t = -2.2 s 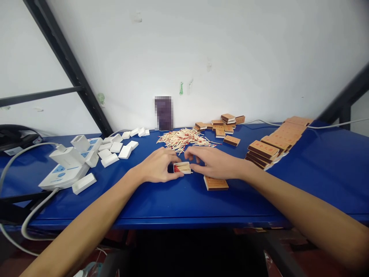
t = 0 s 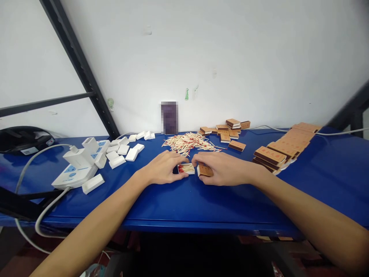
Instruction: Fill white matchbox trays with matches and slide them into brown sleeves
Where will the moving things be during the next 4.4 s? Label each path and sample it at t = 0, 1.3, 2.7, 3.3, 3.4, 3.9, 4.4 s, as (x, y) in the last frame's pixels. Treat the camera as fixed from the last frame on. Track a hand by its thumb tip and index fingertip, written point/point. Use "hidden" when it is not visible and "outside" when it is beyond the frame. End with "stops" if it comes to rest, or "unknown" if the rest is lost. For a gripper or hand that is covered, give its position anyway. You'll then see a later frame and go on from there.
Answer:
white tray filled with matches: (186, 168) (186, 167) (189, 160) (189, 159) (188, 160) (189, 163) (186, 161)
brown matchbox sleeve: (205, 171) (202, 166) (204, 159) (203, 159) (202, 159) (202, 163) (199, 161)
left hand: (189, 175)/(188, 165) (185, 173)/(189, 164) (184, 162)/(193, 157) (183, 162)/(192, 157) (183, 162)/(192, 157) (185, 166)/(193, 162) (187, 165)/(193, 145)
right hand: (203, 177)/(195, 170) (197, 174)/(191, 162) (198, 166)/(195, 156) (196, 167)/(194, 158) (196, 167)/(195, 159) (194, 169)/(194, 163) (191, 167)/(188, 144)

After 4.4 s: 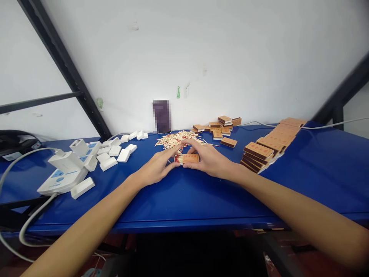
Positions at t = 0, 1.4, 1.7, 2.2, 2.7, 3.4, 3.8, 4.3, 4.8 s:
brown matchbox sleeve: (191, 159) (189, 163) (192, 162) (193, 170) (211, 170) (237, 171) stops
empty white matchbox tray: (131, 148) (131, 148) (131, 148) (131, 148) (142, 149) (155, 149) (149, 148) (182, 172) (178, 176)
brown matchbox sleeve: (229, 142) (229, 142) (229, 142) (229, 142) (229, 142) (230, 143) (231, 143) (215, 135) (200, 172)
left hand: (180, 164)/(185, 144) (177, 158)/(181, 150) (170, 153)/(176, 150) (155, 147)/(160, 145) (137, 149)/(138, 146) (153, 153)/(159, 145) (151, 151)/(151, 147) (172, 161)/(179, 159) (179, 172)/(174, 178)
right hand: (184, 165)/(181, 143) (184, 170)/(178, 165) (187, 168)/(184, 165) (193, 174)/(193, 170) (242, 168)/(231, 164) (222, 152)/(220, 151) (218, 144)/(216, 143) (220, 141)/(215, 138) (189, 151)/(189, 147)

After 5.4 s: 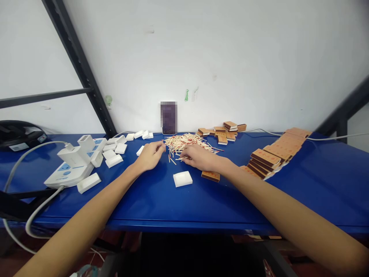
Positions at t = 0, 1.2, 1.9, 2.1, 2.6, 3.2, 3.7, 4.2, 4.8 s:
left hand: (166, 146)/(165, 154) (181, 161)/(181, 162) (176, 160)/(176, 162) (175, 161)/(176, 162) (179, 162)/(180, 163) (181, 161)/(184, 159) (181, 159)/(184, 161) (159, 148)/(167, 147) (169, 163)/(169, 163)
right hand: (184, 160)/(182, 162) (192, 160)/(186, 161) (195, 159)/(195, 162) (195, 160)/(196, 163) (190, 159)/(191, 161) (196, 161)/(196, 164) (193, 158)/(188, 158) (187, 162)/(185, 164) (198, 181)/(206, 172)

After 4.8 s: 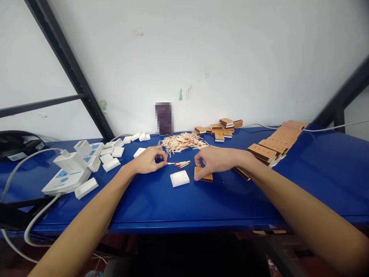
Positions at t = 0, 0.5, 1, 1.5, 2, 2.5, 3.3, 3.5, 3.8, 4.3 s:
brown matchbox sleeve: (204, 175) (207, 164) (210, 157) stops
small bunch of red-tipped matches: (182, 164) (182, 164) (178, 165) (176, 164) stops
left hand: (166, 163)/(166, 164) (168, 166)/(167, 167) (174, 162)/(173, 165) (163, 154)/(168, 154) (164, 157)/(170, 154) (166, 157)/(172, 158) (159, 157)/(162, 157) stops
right hand: (196, 180)/(203, 171) (198, 168)/(187, 159) (180, 165)/(178, 167) (179, 164)/(177, 166) (180, 165)/(177, 169) (179, 163)/(176, 165) stops

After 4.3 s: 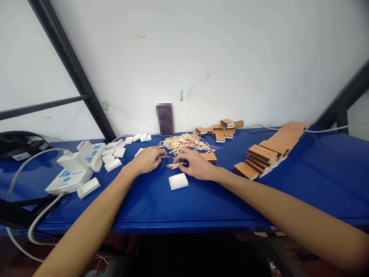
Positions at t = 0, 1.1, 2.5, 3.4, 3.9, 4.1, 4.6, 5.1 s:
left hand: (159, 157)/(166, 158) (167, 159)/(171, 160) (171, 162)/(175, 161) (171, 161)/(175, 163) (171, 161)/(176, 161) stops

